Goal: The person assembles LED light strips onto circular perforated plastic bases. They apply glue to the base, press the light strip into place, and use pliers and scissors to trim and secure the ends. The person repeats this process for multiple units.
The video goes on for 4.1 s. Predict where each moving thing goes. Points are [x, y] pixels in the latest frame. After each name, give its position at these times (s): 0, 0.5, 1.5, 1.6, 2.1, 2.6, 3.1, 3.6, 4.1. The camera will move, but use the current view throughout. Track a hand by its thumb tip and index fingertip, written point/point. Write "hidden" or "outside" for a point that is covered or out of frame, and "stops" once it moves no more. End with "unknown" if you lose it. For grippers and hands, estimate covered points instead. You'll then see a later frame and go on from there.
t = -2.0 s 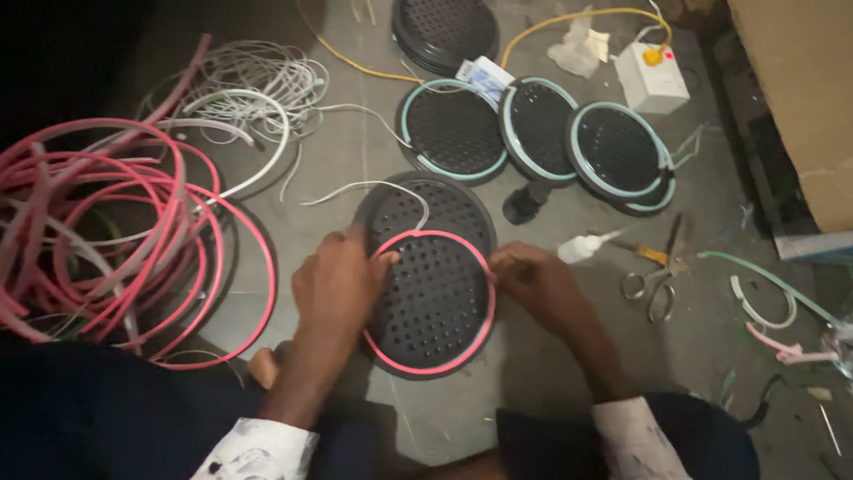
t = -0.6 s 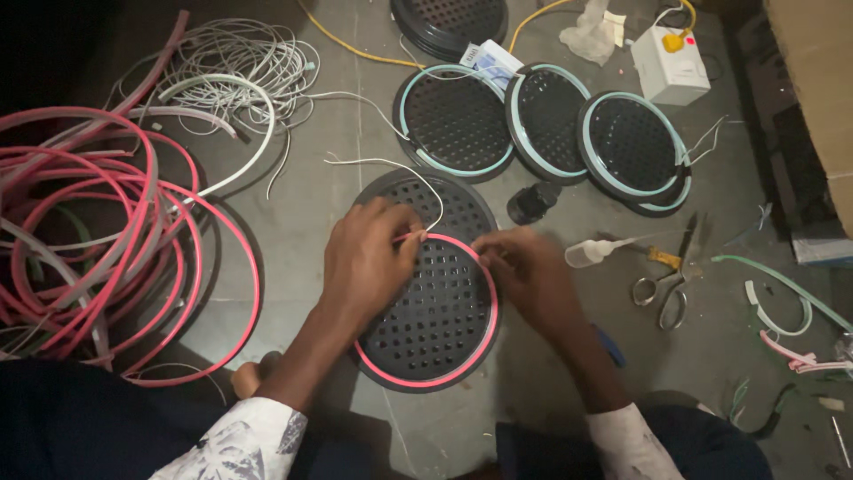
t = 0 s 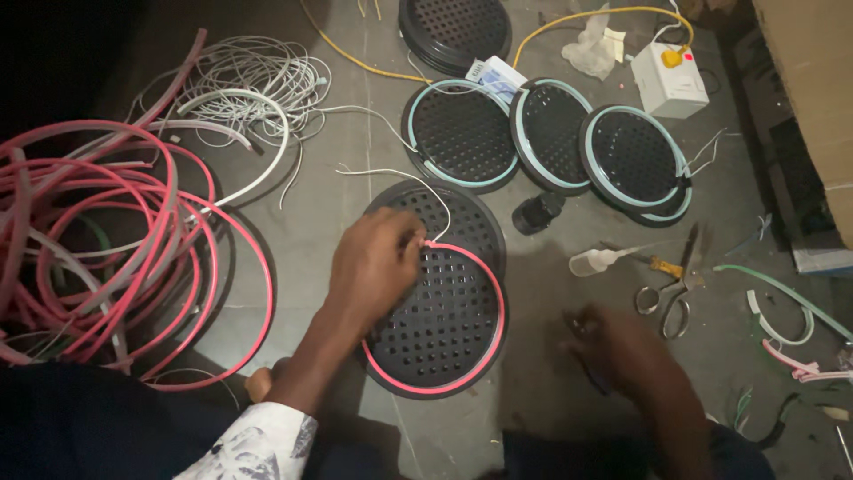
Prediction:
black perforated round base: [433, 319] [435, 321] [432, 275] [435, 275] [436, 269] [443, 250] [428, 244] [420, 231] [422, 228]
pink LED strip with white lead: [503, 317] [504, 317] [498, 277] [502, 277] [505, 268] [505, 253] [496, 248] [488, 234] [490, 230]
blue-handled pliers: [589, 353] [582, 341] [515, 339] [517, 340] [445, 399] [443, 410] [542, 280] [521, 299] [470, 310]
left hand: [417, 239]/[416, 232] [425, 245]/[420, 237] [401, 243]/[391, 197] [410, 232]/[407, 196] [483, 233]/[496, 220] [408, 222]/[395, 205] [364, 266]/[357, 266] [366, 245]/[346, 223] [367, 254]/[349, 232]
right hand: [567, 347]/[583, 328] [583, 353]/[594, 338] [503, 312]/[495, 309] [504, 309]/[495, 303] [441, 360]/[425, 350] [415, 378]/[396, 370] [507, 263]/[496, 254] [501, 269]/[491, 268] [454, 284]/[454, 273]

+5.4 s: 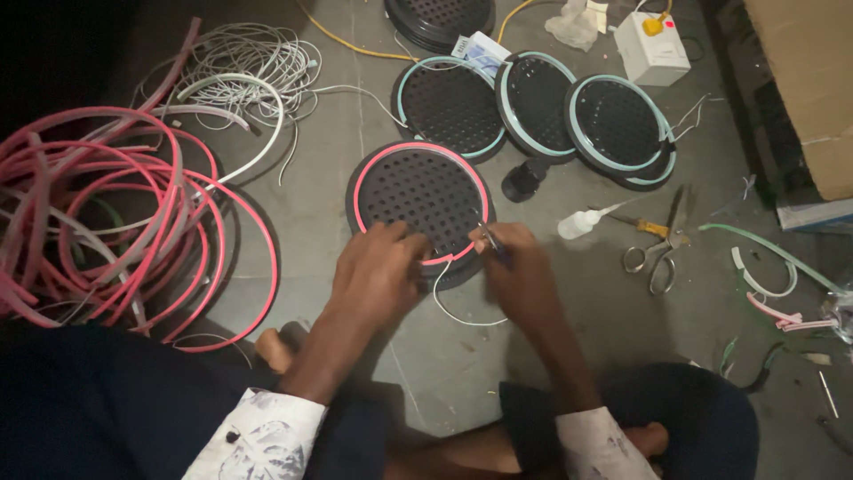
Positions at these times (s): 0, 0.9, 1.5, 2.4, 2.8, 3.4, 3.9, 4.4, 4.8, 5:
pink LED strip with white lead: [485, 204] [487, 204] [482, 198] [487, 200] [496, 201] [499, 203] [497, 204] [471, 191] [475, 186] [477, 186]
blue-handled pliers: [494, 245] [467, 265] [453, 260] [499, 243] [513, 234] [519, 232] [472, 258] [454, 255] stops
left hand: [410, 270]/[424, 256] [348, 211]/[337, 215] [378, 238]/[349, 231] [438, 261]/[437, 252] [457, 260]/[448, 252] [464, 258]/[453, 253] [423, 229]/[423, 231] [418, 226]/[419, 232] [429, 227]/[423, 236] [429, 233]/[426, 241]
right hand: [482, 246]/[478, 234] [445, 269]/[448, 255] [439, 264]/[444, 254] [483, 243]/[473, 234] [496, 236]/[487, 229] [498, 231]/[502, 224] [467, 265]/[470, 258] [453, 275]/[450, 248] [445, 270]/[444, 238] [443, 268]/[443, 237]

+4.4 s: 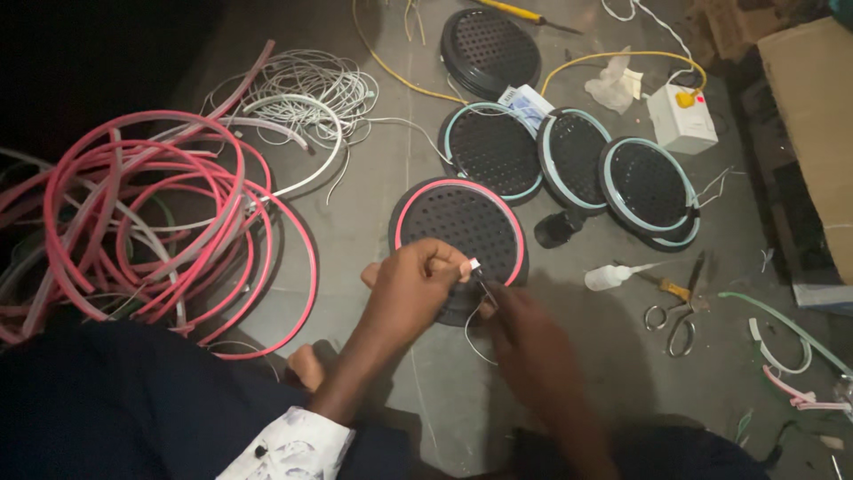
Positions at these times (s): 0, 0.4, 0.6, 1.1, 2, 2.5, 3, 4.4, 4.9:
right hand: [488, 315]/[485, 289] [482, 309]/[483, 279] [482, 308]/[485, 278] [478, 302]/[480, 288] [495, 319]/[491, 276] [497, 324]/[489, 284] [487, 317]/[486, 302] [477, 304]/[480, 286] [489, 288]/[502, 293]

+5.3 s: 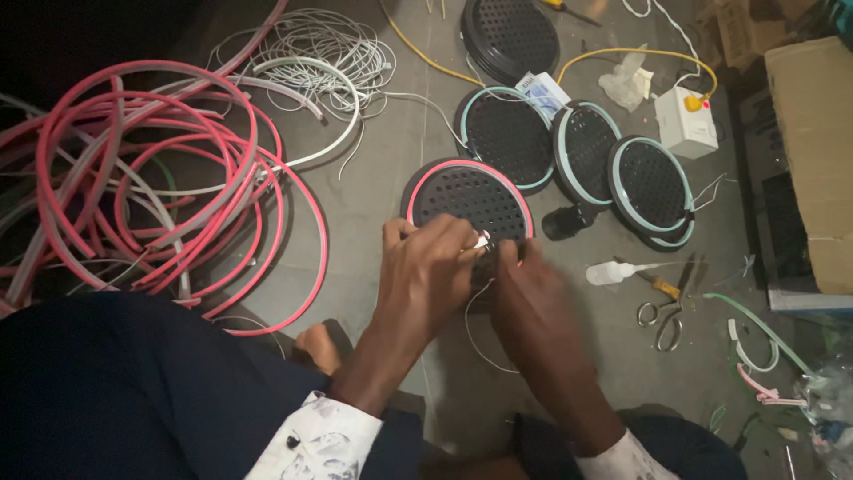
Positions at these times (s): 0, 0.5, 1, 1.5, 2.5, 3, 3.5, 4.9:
pink LED strip with white lead: [529, 221] [533, 221] [533, 226] [548, 236] [542, 240] [536, 232] [532, 225] [529, 221]
blue-handled pliers: [496, 256] [495, 251] [468, 326] [443, 392] stops
metal scissors: [673, 304] [673, 304] [673, 304] [674, 309] [557, 318] [496, 323] [499, 310] [794, 308]
left hand: [475, 242]/[469, 252] [475, 240]/[465, 233] [473, 242]/[460, 236] [475, 247]/[460, 242] [475, 254]/[470, 254] [480, 254]/[473, 263] [477, 255]/[470, 264] [436, 231]/[434, 208]
right hand: [506, 293]/[507, 265] [509, 284]/[509, 253] [545, 321]/[523, 256] [654, 342]/[659, 350] [615, 408]/[587, 405] [522, 352]/[499, 361] [510, 342]/[497, 349] [758, 349]/[743, 375]

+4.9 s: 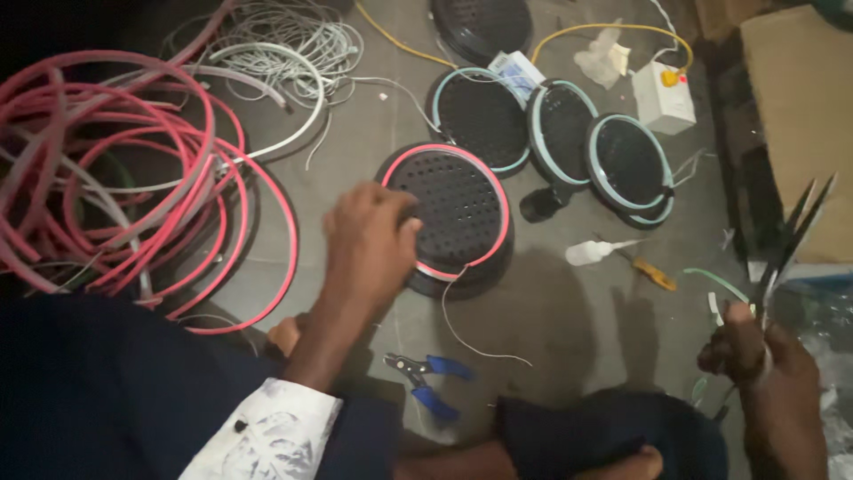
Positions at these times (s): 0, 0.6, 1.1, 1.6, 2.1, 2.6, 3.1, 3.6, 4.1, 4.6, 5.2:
black perforated round base: [446, 209] [446, 215] [443, 212] [448, 214] [467, 229] [466, 227] [463, 227] [467, 223] [447, 248] [435, 261] [449, 287]
pink LED strip with white lead: [507, 212] [510, 221] [507, 217] [510, 220] [526, 235] [526, 233] [526, 238] [531, 237] [516, 260] [507, 274] [517, 298]
metal scissors: [769, 287] [642, 310] stops
left hand: [415, 226]/[412, 204] [405, 256]/[377, 218] [396, 252]/[369, 224] [380, 226]/[367, 196] [399, 230]/[393, 207] [426, 249]/[421, 222] [455, 288]/[458, 279] [455, 292]/[464, 276] [408, 273]/[385, 250] [386, 239]/[363, 230] [418, 203]/[415, 196]
right hand: [737, 328]/[724, 355] [672, 298]/[671, 308] [440, 286]/[440, 268] [452, 283]/[457, 271] [474, 296]/[472, 284] [479, 298]/[471, 286] [506, 289]/[504, 271] [526, 266]/[529, 270] [500, 304]/[489, 312] [500, 294]/[489, 310] [530, 262]/[524, 258]

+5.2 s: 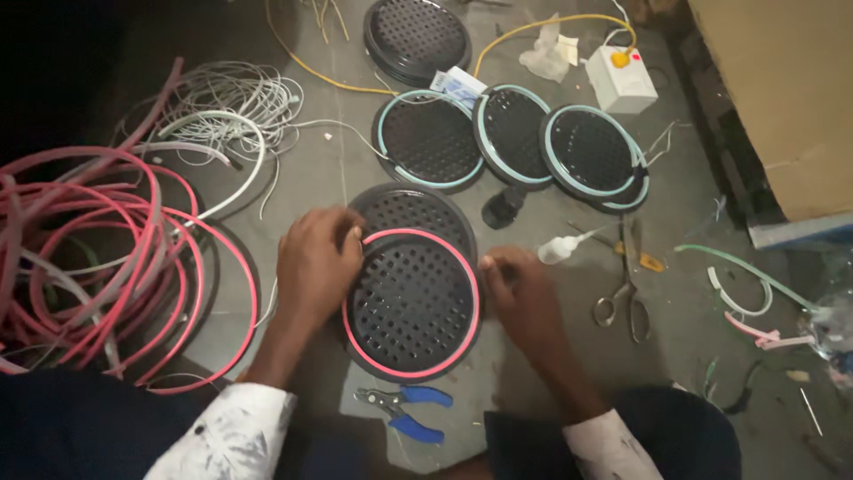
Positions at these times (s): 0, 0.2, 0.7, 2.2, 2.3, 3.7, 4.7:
left hand: [357, 230]/[354, 224] [349, 255]/[329, 248] [362, 227]/[357, 226] [404, 246]/[407, 233] [397, 263]/[403, 241] [399, 263]/[414, 237] [395, 264]/[409, 245]
right hand: [484, 264]/[480, 261] [456, 268]/[456, 245] [473, 277]/[479, 268] [453, 254]/[441, 243] [455, 255]/[441, 242] [466, 273]/[457, 254] [562, 264]/[563, 242]

